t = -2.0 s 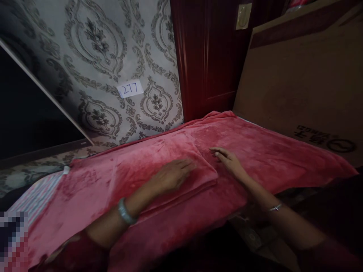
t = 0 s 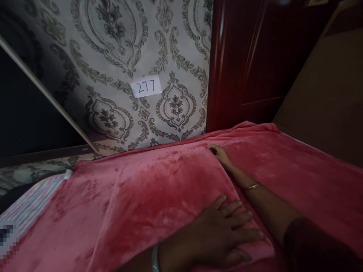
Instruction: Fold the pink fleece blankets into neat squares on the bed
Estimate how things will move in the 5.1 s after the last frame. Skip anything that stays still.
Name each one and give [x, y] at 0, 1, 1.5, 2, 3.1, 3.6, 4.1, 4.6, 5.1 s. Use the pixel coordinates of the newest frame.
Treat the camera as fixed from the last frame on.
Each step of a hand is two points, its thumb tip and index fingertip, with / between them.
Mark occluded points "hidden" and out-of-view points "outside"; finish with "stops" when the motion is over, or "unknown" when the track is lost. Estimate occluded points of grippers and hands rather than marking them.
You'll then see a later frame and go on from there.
left hand: [255, 263]/[264, 235] [222, 213]/[228, 206] [135, 168]/[133, 172] [135, 163]/[132, 163] [162, 173]/[162, 163] [164, 173]/[163, 163] [147, 177]/[144, 168] [138, 217]/[141, 192] [143, 240]/[146, 210]
right hand: [207, 153]/[207, 152] [207, 154]/[204, 153] [208, 153]/[204, 152] [207, 152]/[204, 152] [211, 151]/[209, 151] [191, 175]/[191, 158] [196, 183]/[194, 167] [196, 210]/[188, 188] [205, 237]/[193, 207]

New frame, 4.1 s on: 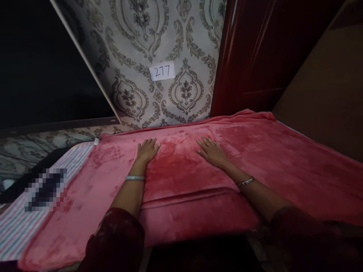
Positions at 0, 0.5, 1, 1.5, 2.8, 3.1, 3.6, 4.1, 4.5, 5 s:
left hand: [159, 145]/[156, 140] [155, 166]/[155, 153] [157, 181]/[159, 165] [159, 203]/[162, 186] [178, 210]/[182, 195] [179, 210]/[182, 194] [171, 210]/[171, 192] [171, 216]/[171, 196] [170, 216]/[170, 197] [163, 209]/[169, 191]
right hand: [196, 151]/[196, 141] [195, 166]/[190, 153] [200, 181]/[193, 164] [202, 183]/[190, 171] [167, 155]/[161, 147] [167, 148]/[164, 141] [160, 153]/[155, 145] [146, 163]/[139, 156] [146, 155]/[142, 148] [166, 163]/[158, 155]

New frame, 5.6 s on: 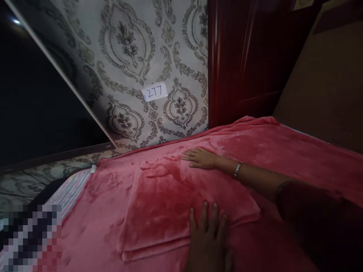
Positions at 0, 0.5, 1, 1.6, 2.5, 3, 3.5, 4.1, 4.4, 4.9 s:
left hand: [223, 243]/[226, 215] [223, 240]/[225, 213] [223, 237]/[228, 216] [230, 180]/[234, 171] [214, 153]/[213, 145] [213, 189]/[219, 178] [197, 170]/[201, 159] [192, 161]/[193, 152] [185, 170]/[190, 163] [178, 186]/[184, 174]
right hand: [188, 167]/[181, 159] [189, 156]/[185, 150] [216, 197]/[205, 176] [220, 215]/[209, 193] [222, 214]/[209, 192] [213, 227]/[196, 209] [205, 234]/[185, 213] [204, 231]/[186, 211] [192, 235]/[179, 218] [168, 246]/[151, 231]

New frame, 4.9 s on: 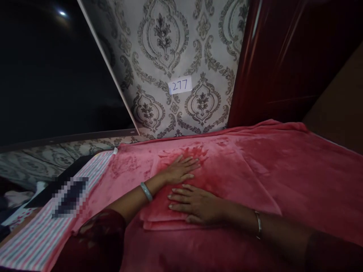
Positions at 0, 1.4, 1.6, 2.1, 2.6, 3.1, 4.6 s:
left hand: [194, 176]/[201, 166] [172, 182]/[178, 172] [173, 172]/[176, 160] [170, 160]/[171, 154] [182, 181]/[185, 167] [228, 215]/[238, 196] [165, 195]/[161, 179]
right hand: [183, 223]/[168, 208] [163, 232]/[149, 218] [163, 233]/[149, 218] [162, 230]/[148, 216] [177, 235]/[167, 227] [213, 169]/[203, 161] [260, 190]/[252, 174]

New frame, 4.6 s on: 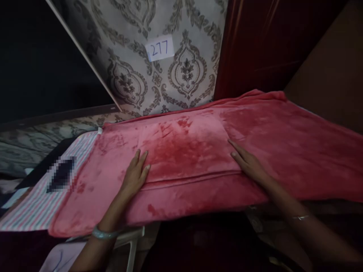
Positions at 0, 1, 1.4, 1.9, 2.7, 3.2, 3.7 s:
left hand: [149, 164]/[146, 152] [134, 165]/[135, 164] [128, 156]/[128, 164] [136, 174]/[136, 177] [157, 167]/[154, 152] [167, 179]/[165, 159] [136, 181]/[143, 166]
right hand: [231, 152]/[227, 140] [232, 147]/[241, 156] [233, 138]/[242, 142] [243, 156]/[243, 156] [220, 159]/[214, 144] [214, 172]/[207, 154] [234, 163]/[219, 149]

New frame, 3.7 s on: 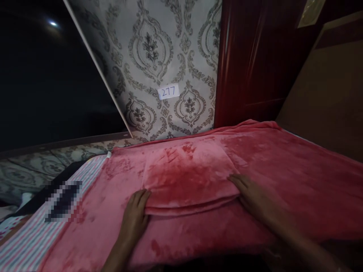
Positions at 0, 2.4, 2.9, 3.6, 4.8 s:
small folded pink fleece blanket: [188, 172] [199, 177] [198, 178] [195, 178] [195, 178]
left hand: [141, 209]/[150, 192] [154, 187]/[149, 175] [152, 187]/[148, 179] [174, 188]/[171, 174] [167, 152]/[161, 151]
right hand: [242, 191]/[225, 176] [240, 178]/[240, 164] [243, 176]/[243, 164] [203, 188]/[197, 173] [206, 148]/[207, 144]

